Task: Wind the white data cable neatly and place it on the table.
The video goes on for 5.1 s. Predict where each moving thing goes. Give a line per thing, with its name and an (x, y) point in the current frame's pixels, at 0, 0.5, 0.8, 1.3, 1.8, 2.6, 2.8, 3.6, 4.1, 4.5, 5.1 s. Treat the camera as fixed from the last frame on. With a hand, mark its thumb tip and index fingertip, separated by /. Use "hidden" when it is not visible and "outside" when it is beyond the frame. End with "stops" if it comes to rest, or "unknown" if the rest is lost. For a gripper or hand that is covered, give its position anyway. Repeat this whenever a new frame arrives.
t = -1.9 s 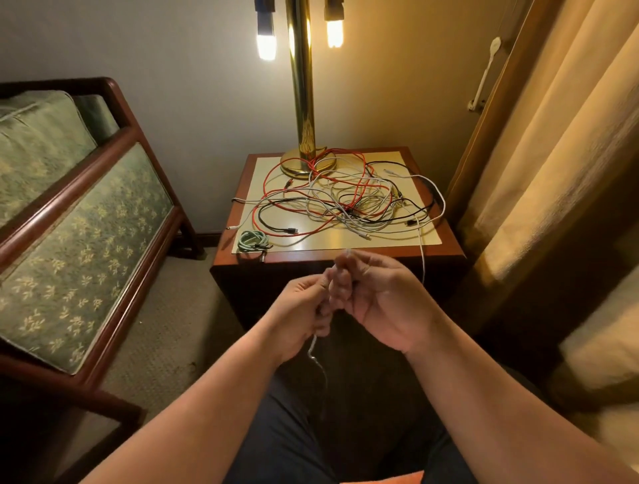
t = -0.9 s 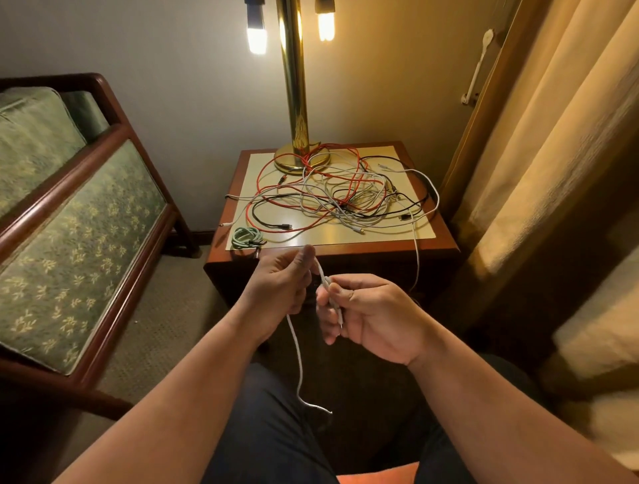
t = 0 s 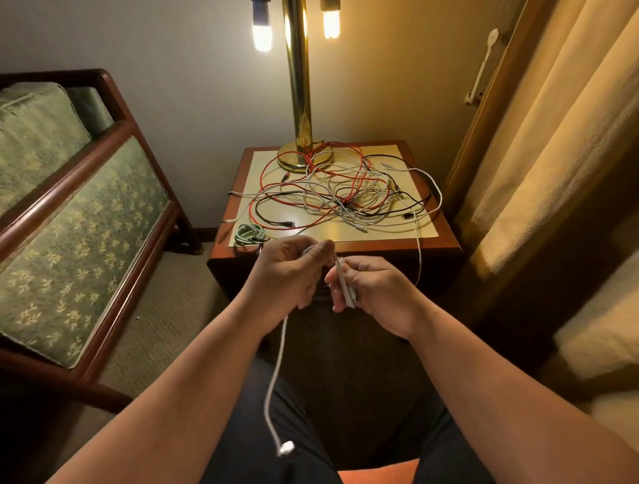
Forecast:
white data cable: (341, 279) (352, 273) (366, 250) (355, 270) (332, 280) (336, 283) (337, 285) (337, 290) (346, 290) stops
left hand: (330, 246)/(330, 264) (333, 260)/(341, 286) (362, 274)/(367, 298) (334, 254)/(334, 265) (321, 244)/(330, 249) (334, 250)/(339, 260) (335, 275)/(333, 263) (335, 287)/(336, 261) (347, 295)/(340, 259) (343, 290)/(362, 269) (325, 272)/(330, 261)
right hand: (341, 268)/(326, 285) (355, 236)/(345, 248) (376, 213)/(359, 213) (348, 250)/(339, 267) (343, 252)/(331, 274) (348, 246)/(337, 266) (348, 255)/(330, 267) (349, 267)/(343, 277) (358, 262)/(349, 274) (355, 266)/(348, 274) (356, 276)/(351, 292)

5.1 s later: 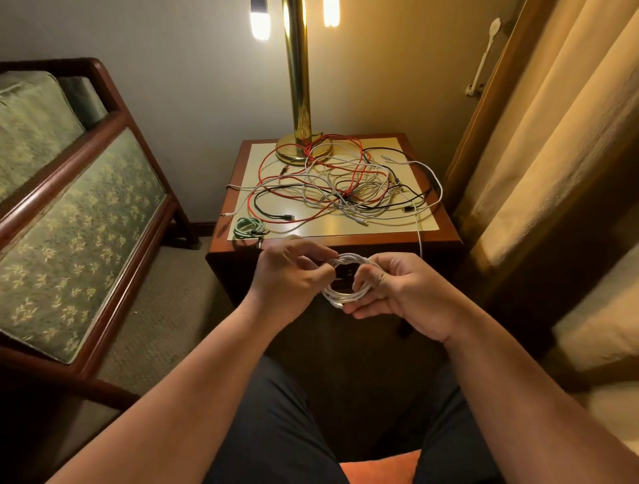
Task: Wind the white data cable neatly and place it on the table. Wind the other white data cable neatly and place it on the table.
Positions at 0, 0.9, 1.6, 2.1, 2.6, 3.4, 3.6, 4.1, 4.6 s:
white data cable: (345, 279) (345, 274) (350, 270) (356, 260) (342, 269) (330, 269) (319, 249) (310, 227) (308, 230)
left hand: (328, 265)/(332, 254) (323, 269)/(323, 266) (327, 255)/(330, 268) (351, 266)/(340, 243) (324, 275)/(333, 254) (312, 259)/(309, 253) (305, 237)/(302, 232) (298, 213)/(297, 213) (309, 191)/(310, 191)
right hand: (359, 269)/(354, 285) (359, 273)/(353, 268) (364, 270)/(353, 275) (368, 257)/(360, 258) (358, 274)/(349, 277) (356, 251)/(362, 235) (355, 237)/(363, 212) (340, 219)/(350, 199) (342, 218)/(352, 196)

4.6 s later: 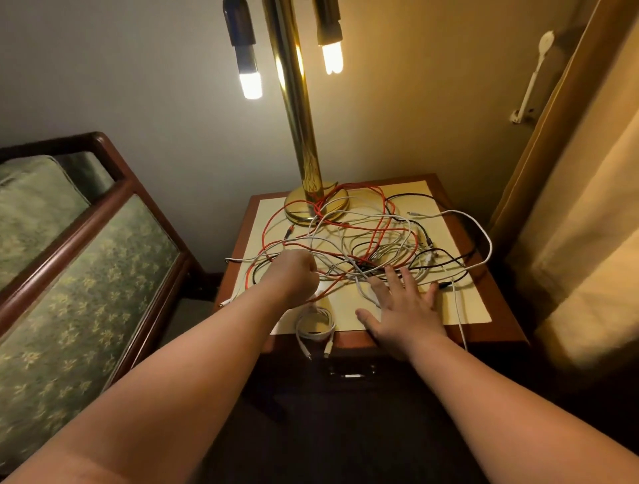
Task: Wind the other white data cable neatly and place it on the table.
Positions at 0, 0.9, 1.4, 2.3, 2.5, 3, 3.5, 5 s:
white data cable: (344, 261) (353, 235) (344, 139) (319, 79) (336, 50) (297, 101) (276, 70) outside
left hand: (315, 271)/(318, 269) (344, 227)/(348, 230) (308, 126)/(319, 120) (275, 84)/(271, 79) (319, 146)/(297, 124) (304, 99)/(305, 101) (269, 47)/(270, 59) (382, 480)/(392, 476)
right hand: (358, 305)/(370, 271) (357, 305)/(374, 265) (360, 302)/(383, 263) (356, 152)/(357, 171) (353, 82)/(345, 96) (320, 187)/(345, 149) (355, 180)/(354, 196) outside

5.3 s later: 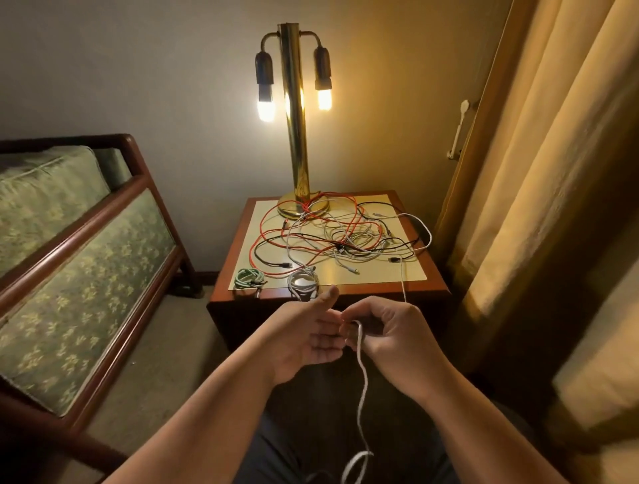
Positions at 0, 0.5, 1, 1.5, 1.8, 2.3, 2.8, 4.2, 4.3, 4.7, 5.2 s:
white data cable: (363, 379) (318, 347) (301, 352) (335, 337) (291, 354) (311, 312) (340, 297) (341, 298) (332, 295) (321, 325) (352, 288)
left hand: (337, 293)/(349, 322) (322, 293)/(326, 293) (330, 299)/(329, 295) (346, 310)/(358, 336) (321, 277)/(321, 302) (303, 275)/(304, 304) (327, 289)/(326, 320) (352, 311)/(348, 336) (341, 300)/(340, 323) (305, 283)/(310, 292) (342, 305)/(350, 332)
right hand: (346, 335)/(337, 317) (350, 277)/(349, 285) (340, 308)/(328, 321) (352, 252)/(343, 244) (348, 285)/(339, 283) (316, 317)/(299, 318) (353, 263)/(346, 260) (338, 267)/(330, 268) (331, 280)/(320, 281) (318, 310)/(300, 316) (359, 260)/(351, 261)

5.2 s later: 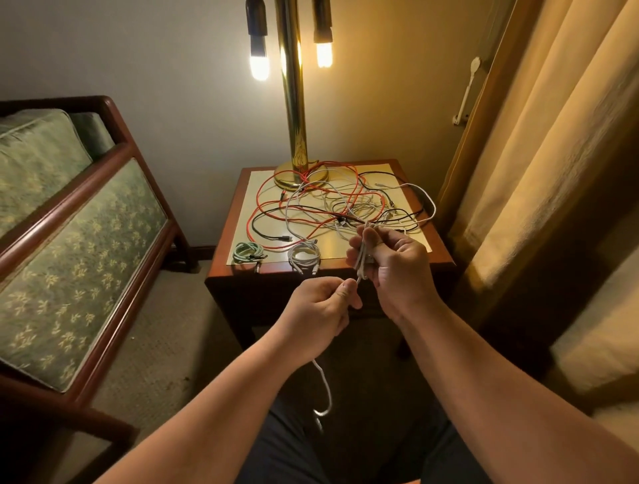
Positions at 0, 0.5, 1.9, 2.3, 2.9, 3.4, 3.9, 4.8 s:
white data cable: (361, 261) (336, 298) (350, 307) (342, 302) (346, 290) (350, 296) (354, 293) (355, 295)
left hand: (351, 280)/(359, 307) (325, 265)/(321, 268) (326, 267)/(338, 271) (322, 267)/(320, 257) (345, 283)/(335, 268) (349, 298)/(346, 273) (342, 290)/(338, 277) (322, 287)/(328, 284)
right hand: (368, 232)/(359, 233) (335, 279)/(317, 292) (350, 285)/(335, 294) (354, 280)/(339, 293) (355, 263)/(343, 274) (358, 283)/(354, 288) (363, 279)/(353, 281) (364, 291)/(360, 292)

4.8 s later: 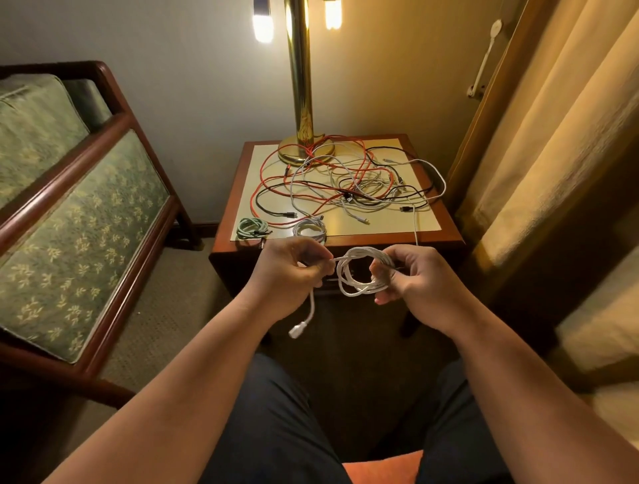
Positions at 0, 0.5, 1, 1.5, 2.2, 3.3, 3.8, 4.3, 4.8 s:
white data cable: (363, 271) (360, 266) (360, 277) (349, 271) (348, 270) (346, 265) (350, 265) (340, 278) (345, 269)
left hand: (329, 263)/(335, 260) (345, 257)/(337, 259) (359, 280)/(353, 255) (340, 275)/(333, 248) (325, 252)/(329, 251) (339, 259)/(330, 256) (343, 273)/(344, 254) (330, 282)/(341, 271) (337, 272)/(319, 250)
right hand: (373, 267)/(369, 268) (365, 264)/(359, 264) (364, 270)/(359, 266) (353, 275)/(353, 273) (351, 277)/(352, 281) (341, 274)/(340, 275) (356, 267)/(360, 246) (344, 284)/(343, 273) (354, 275)/(349, 273)

